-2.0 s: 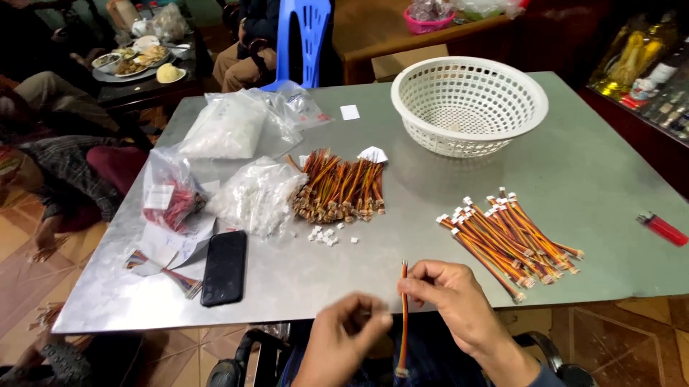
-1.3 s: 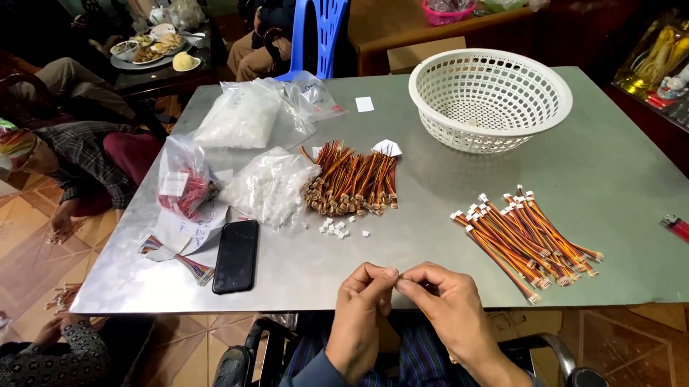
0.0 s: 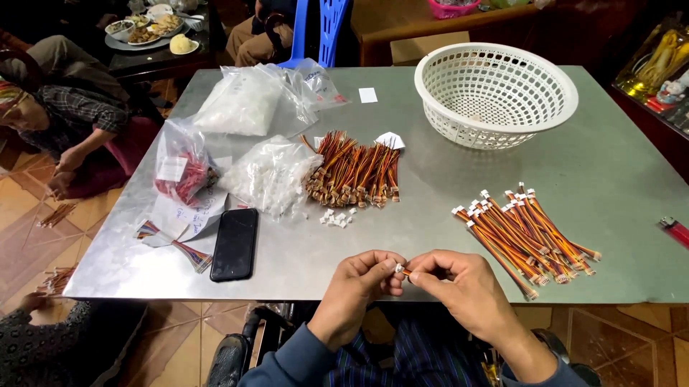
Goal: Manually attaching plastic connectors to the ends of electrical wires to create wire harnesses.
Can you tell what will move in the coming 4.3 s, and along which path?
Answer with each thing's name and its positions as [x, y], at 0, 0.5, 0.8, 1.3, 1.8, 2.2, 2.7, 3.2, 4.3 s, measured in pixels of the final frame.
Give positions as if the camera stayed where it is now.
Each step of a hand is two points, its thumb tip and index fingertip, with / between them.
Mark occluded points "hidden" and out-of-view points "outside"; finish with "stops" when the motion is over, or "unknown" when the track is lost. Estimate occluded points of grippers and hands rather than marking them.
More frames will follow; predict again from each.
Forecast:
orange and red wire bundle: [408, 273] [410, 275] [413, 276] [410, 278] [408, 274] [404, 273] [399, 274] [434, 249] [493, 254]
small white plastic connector: [399, 269] [402, 271] [404, 272] [403, 275] [401, 269] [399, 270] [397, 271] [422, 243] [452, 221]
left hand: [394, 260]/[404, 266] [398, 263]/[406, 267] [400, 271]/[410, 265] [400, 272]/[407, 271] [400, 267]/[406, 261] [398, 267]/[400, 279] [392, 260]/[393, 281] [396, 232]/[392, 240] [410, 277]/[398, 261]
right hand: [412, 274]/[413, 286] [415, 276]/[417, 288] [415, 276]/[418, 290] [409, 277]/[411, 288] [409, 273]/[411, 289] [405, 277]/[403, 289] [400, 278]/[405, 290] [428, 252]/[427, 261] [403, 267]/[408, 277]

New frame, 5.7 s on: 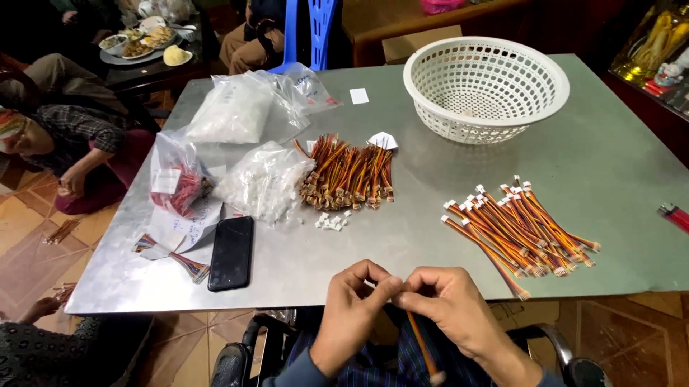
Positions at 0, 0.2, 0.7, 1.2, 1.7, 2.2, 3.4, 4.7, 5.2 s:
orange and red wire bundle: [419, 335] [402, 275] [445, 287] [413, 272] [408, 278] [409, 277] [411, 280] [399, 276] [398, 274]
small white plastic connector: hidden hidden [352, 210] [395, 268] [398, 273] [400, 274] [403, 279] [396, 274] [394, 269]
left hand: [400, 277]/[388, 292] [397, 267]/[394, 280] [348, 218]/[346, 216] [389, 261]/[397, 261] [396, 266]/[406, 268] [399, 266]/[408, 270] [400, 275]/[409, 271] [395, 265]/[396, 281] [391, 263]/[393, 279]
right hand: [393, 295]/[408, 307] [399, 279]/[399, 287] [419, 266]/[420, 274] [415, 272]/[414, 280] [412, 278]/[413, 290] [416, 278]/[415, 291] [419, 279]/[420, 290] [403, 277]/[401, 288] [398, 278]/[404, 290]

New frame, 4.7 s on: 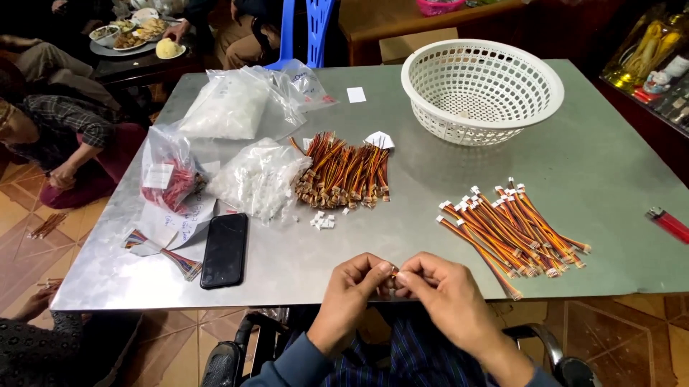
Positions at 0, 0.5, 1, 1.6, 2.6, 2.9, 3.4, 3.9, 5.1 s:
orange and red wire bundle: [395, 275] [393, 273] [434, 232] [447, 223] [479, 248] stops
orange and red wire bundle: hidden hidden hidden hidden [406, 251] [406, 251] [409, 275] [399, 332] [441, 291]
small white plastic connector: [392, 273] [390, 269] [425, 225] [436, 216] stops
left hand: [390, 264]/[391, 280] [386, 262]/[388, 278] [376, 217]/[368, 214] [361, 191]/[357, 196] [398, 276]/[394, 289] [397, 281]/[387, 295] [394, 316]/[388, 327] [396, 277]/[391, 283] [352, 208]/[347, 212]
right hand: [397, 277]/[396, 287] [393, 278]/[398, 290] [432, 238]/[435, 238] [434, 249]/[441, 246] [392, 271]/[394, 277] [393, 269]/[395, 274] [410, 258]/[412, 262] [386, 291]/[393, 303] [415, 262]/[413, 270]

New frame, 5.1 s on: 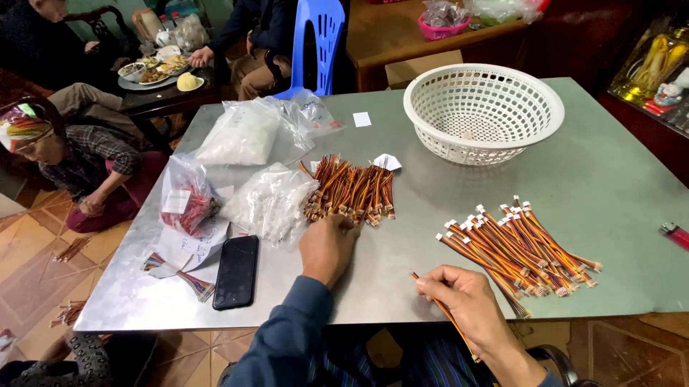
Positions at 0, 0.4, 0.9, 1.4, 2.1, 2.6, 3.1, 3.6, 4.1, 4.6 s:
orange and red wire bundle: [446, 313] [411, 289] [401, 299] [403, 299] [404, 300] [404, 299] [402, 297] [397, 296] [395, 298] [405, 288]
small white plastic connector: hidden hidden [392, 294] [395, 296] [397, 296] [397, 296] [396, 294] [394, 293] [393, 292] [402, 281]
left hand: [357, 230]/[352, 234] [383, 273]/[387, 278] [389, 284]/[398, 290] [393, 291]/[400, 291] [396, 292]/[400, 292] [397, 293]/[401, 293] [395, 293]/[401, 288] [392, 287]/[393, 304] [388, 283]/[390, 303] [398, 273]/[396, 291]
right hand: [419, 284]/[418, 291] [412, 292]/[414, 304] [407, 300]/[406, 312] [410, 298]/[414, 313] [409, 303]/[413, 314] [407, 300]/[407, 312] [404, 298]/[405, 310] [399, 301]/[396, 313] [398, 301]/[401, 314] [405, 287]/[406, 294]

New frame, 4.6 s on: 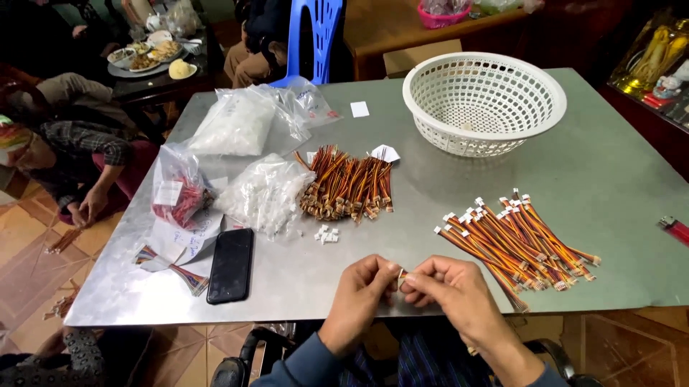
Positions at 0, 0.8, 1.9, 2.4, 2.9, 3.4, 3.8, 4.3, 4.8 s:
orange and red wire bundle: [405, 279] [475, 260] [477, 270] stops
orange and red wire bundle: hidden hidden [412, 275] [413, 302] [413, 349] [399, 290] [431, 299] [395, 285] [402, 287]
small white plastic connector: [402, 273] [438, 242] stops
left hand: [397, 264]/[395, 282] [365, 222]/[367, 219] [406, 310]/[390, 302] [404, 347]/[395, 332] [403, 296]/[396, 303] [392, 284]/[389, 287] [298, 230]/[298, 232] [385, 284]/[387, 284] [383, 279]/[393, 271]
right hand: [404, 278]/[405, 286] [444, 245]/[447, 238] [403, 289]/[406, 294] [412, 281]/[413, 284] [393, 307]/[408, 322] [399, 294]/[398, 297] [410, 282]/[414, 293] [399, 289]/[397, 297] [407, 290]/[406, 299]

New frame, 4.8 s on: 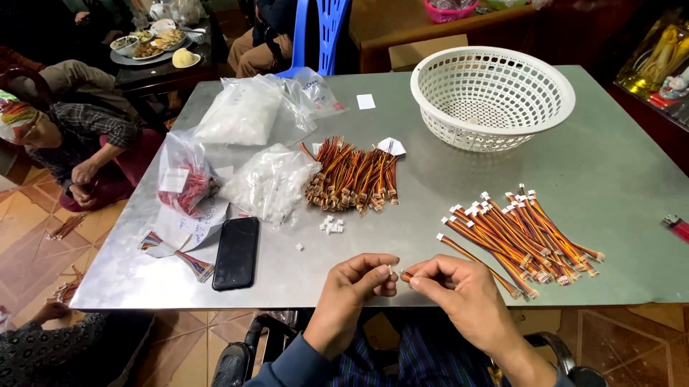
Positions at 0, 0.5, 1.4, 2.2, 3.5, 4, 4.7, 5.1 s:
small white plastic connector: [393, 275] [397, 276] [406, 283] [405, 277] [405, 277] [401, 276] [396, 275] hidden
left hand: [388, 269]/[398, 261] [393, 271]/[402, 272] [401, 281]/[409, 276] [403, 277]/[409, 274] [400, 273]/[409, 272] [397, 272]/[400, 285] [394, 267]/[394, 284] [397, 267]/[397, 283]

